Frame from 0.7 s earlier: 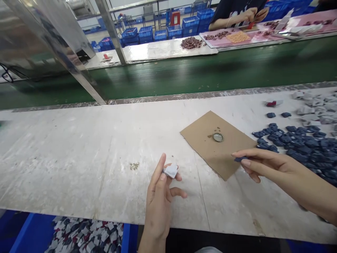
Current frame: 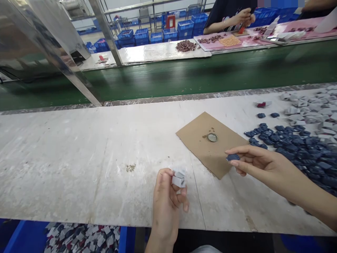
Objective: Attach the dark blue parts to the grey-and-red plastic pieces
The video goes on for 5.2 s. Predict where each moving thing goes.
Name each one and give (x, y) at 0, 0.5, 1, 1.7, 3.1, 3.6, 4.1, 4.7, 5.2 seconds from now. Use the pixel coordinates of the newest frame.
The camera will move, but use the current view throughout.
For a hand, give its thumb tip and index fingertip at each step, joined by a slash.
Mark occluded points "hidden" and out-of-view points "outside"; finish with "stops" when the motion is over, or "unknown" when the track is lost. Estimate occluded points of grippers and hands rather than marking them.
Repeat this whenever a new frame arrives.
grey-and-red plastic piece: (179, 179) (175, 171) (176, 173) (179, 175) hidden hidden (104, 172) stops
dark blue plastic part: (233, 157) (234, 154) (217, 132) (213, 137) hidden hidden (103, 167) stops
grey-and-red plastic piece: hidden hidden hidden hidden hidden outside (213, 175) (217, 192) (195, 180)
dark blue plastic part: hidden hidden hidden hidden hidden hidden hidden (260, 143) (214, 133)
left hand: (165, 171)/(174, 177) (178, 172)/(175, 171) (181, 173)/(176, 173) (184, 175)/(179, 175) unknown
right hand: (230, 161)/(225, 157) (231, 155)/(226, 156) (221, 134)/(212, 131) (215, 138)/(210, 137) outside outside (313, 170)/(317, 163) (263, 144)/(252, 131) (216, 134)/(209, 132)

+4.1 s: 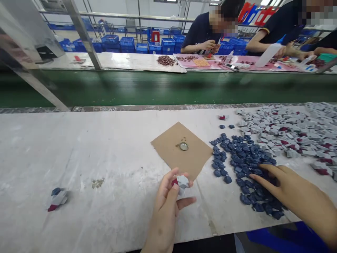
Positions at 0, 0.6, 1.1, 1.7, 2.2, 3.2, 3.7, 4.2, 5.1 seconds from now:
grey-and-red plastic piece: (181, 184) (183, 202) (166, 192) (167, 192) (167, 196) hidden hidden (70, 199) (70, 199)
dark blue plastic part: hidden (217, 152) (185, 143) (181, 180) (180, 184) hidden hidden (67, 192) (67, 192)
grey-and-red plastic piece: hidden hidden hidden hidden hidden hidden (270, 155) (187, 183) (156, 177)
left hand: (174, 180)/(178, 170) (174, 196)/(178, 188) (157, 193)/(155, 183) (166, 193)/(157, 191) (166, 196)/(157, 194) unknown
right hand: (255, 172)/(257, 166) (218, 153)/(212, 142) (185, 144)/(180, 142) (171, 180)/(168, 176) (172, 184)/(169, 182) (276, 144)/(279, 135) (270, 163)/(271, 150) (250, 170)/(252, 163) (189, 144)/(184, 143)

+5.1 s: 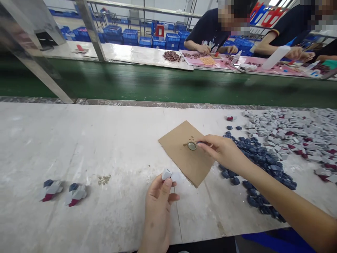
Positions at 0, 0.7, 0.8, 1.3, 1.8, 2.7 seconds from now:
grey-and-red plastic piece: (167, 176) (169, 177) (170, 177) (178, 182) (176, 180) (178, 184)
dark blue plastic part: (200, 143) (192, 145) (195, 142) (191, 169) (202, 161) (194, 181)
left hand: (171, 175)/(171, 173) (173, 178)/(168, 179) (174, 178)/(169, 175) (182, 187)/(177, 181) (175, 182)/(175, 174) (182, 187)/(173, 176)
right hand: (201, 143)/(194, 142) (195, 144)/(190, 144) (195, 144)/(191, 142) (194, 168)/(185, 162) (204, 163)/(197, 154) (198, 184)/(192, 177)

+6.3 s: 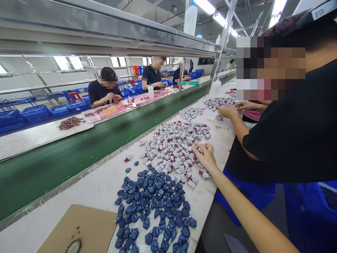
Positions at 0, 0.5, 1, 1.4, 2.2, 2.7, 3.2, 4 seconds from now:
grey-and-red plastic piece: hidden (207, 180) (177, 237) outside outside outside outside outside
right hand: (192, 148)/(194, 144) (201, 174)/(204, 163) (179, 216)/(182, 197) outside outside/(126, 248) outside outside outside

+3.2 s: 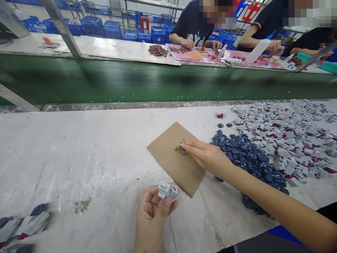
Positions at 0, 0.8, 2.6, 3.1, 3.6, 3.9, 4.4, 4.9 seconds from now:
grey-and-red plastic piece: (168, 190) (175, 194) hidden hidden hidden (53, 224) stops
dark blue plastic part: (183, 147) (193, 178) hidden hidden hidden (55, 211) stops
grey-and-red plastic piece: hidden hidden hidden hidden (316, 147) (271, 209) (213, 208) (188, 201)
left hand: (175, 193)/(165, 191) (191, 204)/(176, 190) unknown
right hand: (191, 150)/(180, 148) (199, 186)/(196, 180) (304, 149)/(304, 142) (303, 147)/(297, 143) (316, 144)/(304, 140) (292, 209)/(265, 197) (237, 164)/(234, 156) (233, 160)/(220, 154)

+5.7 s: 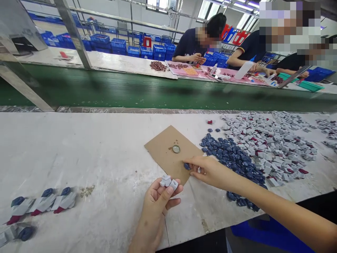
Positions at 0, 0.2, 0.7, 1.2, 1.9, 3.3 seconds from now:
dark blue plastic part: (187, 167) (187, 169) (185, 151) (178, 142) (178, 146) (175, 180)
right hand: (193, 172)/(181, 164) (189, 170)/(185, 168) (189, 154)/(178, 148) (181, 145)/(175, 141) (180, 148)/(173, 146) (177, 181)/(174, 183)

